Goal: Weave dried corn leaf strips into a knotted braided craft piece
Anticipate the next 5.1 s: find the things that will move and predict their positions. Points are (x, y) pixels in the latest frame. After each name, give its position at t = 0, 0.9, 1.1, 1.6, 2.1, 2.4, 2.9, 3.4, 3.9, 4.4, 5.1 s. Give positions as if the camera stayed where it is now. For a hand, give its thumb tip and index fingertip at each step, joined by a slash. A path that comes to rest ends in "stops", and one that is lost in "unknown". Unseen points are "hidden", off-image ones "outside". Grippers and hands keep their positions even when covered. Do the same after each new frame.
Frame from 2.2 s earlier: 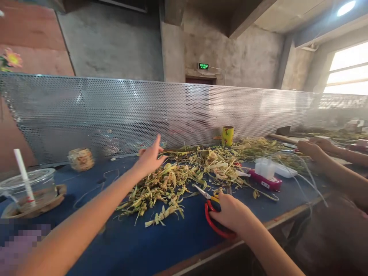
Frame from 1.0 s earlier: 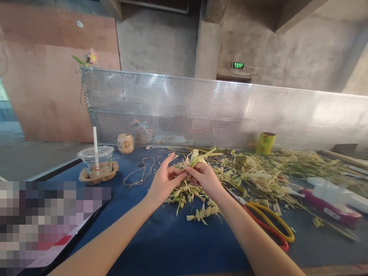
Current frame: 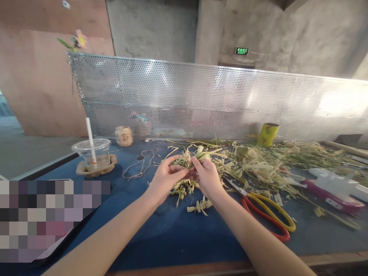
woven corn leaf piece: (190, 163) (189, 159) (184, 163) (189, 171) (186, 172) (184, 173) (188, 176) (183, 172) (180, 175) (177, 181) (185, 175)
left hand: (188, 168)/(179, 155) (184, 166)/(173, 151) (186, 169)/(172, 148) (182, 171)/(175, 150) (184, 174)/(176, 149) (185, 172)/(173, 147) (187, 172)/(175, 150) (183, 166)/(174, 152) (184, 167)/(166, 150) (182, 171)/(168, 152) (187, 171)/(186, 162)
right hand: (191, 155)/(190, 164) (195, 155)/(194, 163) (189, 160)/(190, 170) (191, 158)/(186, 162) (187, 173)/(188, 155) (191, 175)/(190, 156) (192, 175)/(191, 155) (188, 168)/(186, 171) (184, 178)/(181, 176) (176, 197)/(175, 176) (194, 165)/(187, 166)

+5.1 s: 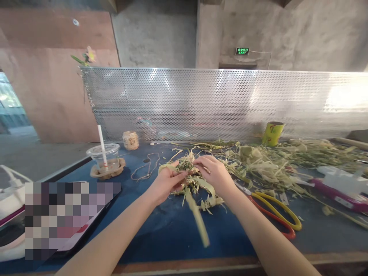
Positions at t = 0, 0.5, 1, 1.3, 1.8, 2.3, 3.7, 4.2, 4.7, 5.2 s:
woven corn leaf piece: (189, 175) (188, 174) (170, 163) (170, 165) (180, 171) (184, 167) (182, 165) (186, 168) (188, 172) (187, 171)
left hand: (191, 171)/(189, 163) (189, 171)/(188, 165) (174, 160)/(168, 151) (170, 158)/(162, 150) (177, 164)/(172, 155) (180, 166)/(171, 154) (177, 163)/(172, 154) (184, 173)/(186, 166) (187, 173)/(182, 152) (184, 173)/(178, 158)
right hand: (197, 165)/(191, 166) (192, 175)/(181, 164) (197, 187)/(182, 178) (206, 174)/(187, 175) (187, 178)/(176, 174) (191, 171)/(185, 170) (190, 169)/(185, 166) (195, 162)/(191, 165) (194, 163)/(195, 166) (192, 176)/(195, 169)

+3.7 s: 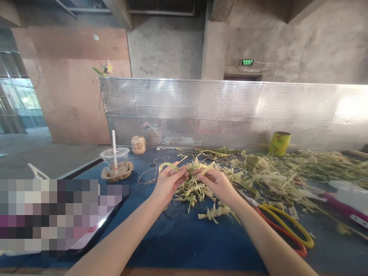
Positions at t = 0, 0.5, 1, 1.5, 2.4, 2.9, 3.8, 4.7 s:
woven corn leaf piece: (190, 172) (194, 174) (196, 178) (195, 178) (194, 179) stops
left hand: (185, 169)/(180, 160) (192, 180)/(194, 173) (195, 180)/(190, 158) (191, 179)/(185, 165) (188, 183)/(188, 169) (192, 180)/(191, 169) (195, 183)/(187, 161) (191, 175)/(189, 174)
right hand: (198, 176)/(193, 173) (203, 169)/(199, 172) (202, 170)/(203, 173) (200, 183)/(202, 176) (199, 188)/(189, 182) (201, 184)/(192, 182) (192, 181)/(194, 178) (197, 182)/(186, 179)

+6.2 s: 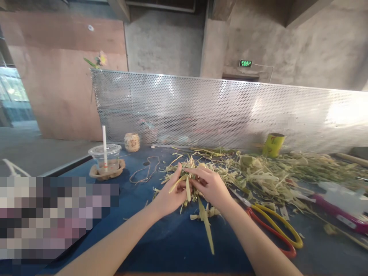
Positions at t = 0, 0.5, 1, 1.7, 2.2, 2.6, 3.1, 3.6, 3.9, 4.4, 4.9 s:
woven corn leaf piece: (189, 182) (190, 181) (195, 183) (191, 187) (191, 185) (190, 177) (186, 169) (191, 172) (191, 173) (198, 171) (206, 168)
left hand: (194, 188)/(182, 163) (195, 182)/(196, 176) (196, 186)/(191, 167) (189, 188)/(183, 166) unknown
right hand: (193, 180)/(184, 171) (196, 176)/(187, 171) (202, 176)/(190, 169) (199, 181)/(188, 180) (195, 182)/(197, 187) (193, 181)/(191, 183) (193, 181)/(185, 175) (191, 179)/(201, 161) (184, 183)/(184, 174) (199, 167)/(200, 171) (211, 159)/(212, 167)

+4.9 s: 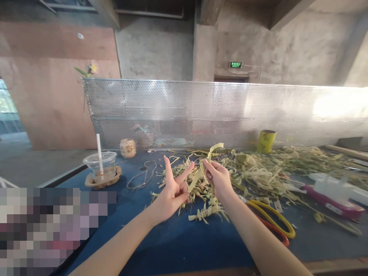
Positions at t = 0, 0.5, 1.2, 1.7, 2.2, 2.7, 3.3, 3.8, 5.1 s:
woven corn leaf piece: (201, 169) (186, 175) (185, 176) (187, 173) (188, 178) (186, 177) (185, 175) (188, 180) (177, 174)
left hand: (193, 191)/(166, 157) (184, 181)/(160, 152) (178, 181)/(185, 163) (176, 173)/(161, 150) (176, 171)/(160, 154) (177, 171)/(159, 156) (181, 174)/(160, 160) (184, 178)/(162, 156) (180, 173)/(155, 157)
right hand: (205, 160)/(207, 167) (187, 177)/(188, 181) (183, 180)/(190, 187) (187, 173)/(188, 184) (187, 173)/(190, 182) (188, 173)/(188, 180) (189, 171)/(195, 175) (188, 175)/(195, 180) (182, 184)/(183, 199)

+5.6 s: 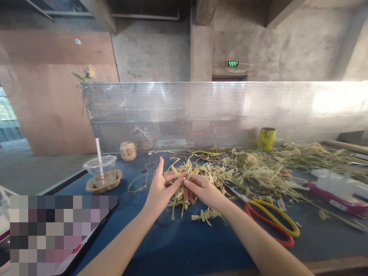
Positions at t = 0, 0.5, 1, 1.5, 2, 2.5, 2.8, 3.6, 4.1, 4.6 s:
woven corn leaf piece: (185, 177) (181, 178) (186, 176) (189, 179) (199, 174) (188, 184) (188, 181) (195, 175) (197, 171) (189, 178)
left hand: (182, 175)/(160, 158) (182, 174)/(162, 158) (182, 172)/(161, 160) (190, 182)/(174, 163) (190, 186)/(161, 158) (181, 184)/(168, 156) (182, 184)/(183, 164) (185, 191)/(203, 189) (186, 192)/(190, 174) (184, 183)/(163, 155)
right hand: (184, 181)/(183, 186) (182, 184)/(184, 195) (187, 175)/(185, 187) (190, 176)/(184, 180) (198, 165)/(193, 169) (182, 182)/(186, 180) (183, 181)/(183, 182) (189, 175)/(189, 180) (192, 171)/(193, 177) (192, 173)/(189, 176)

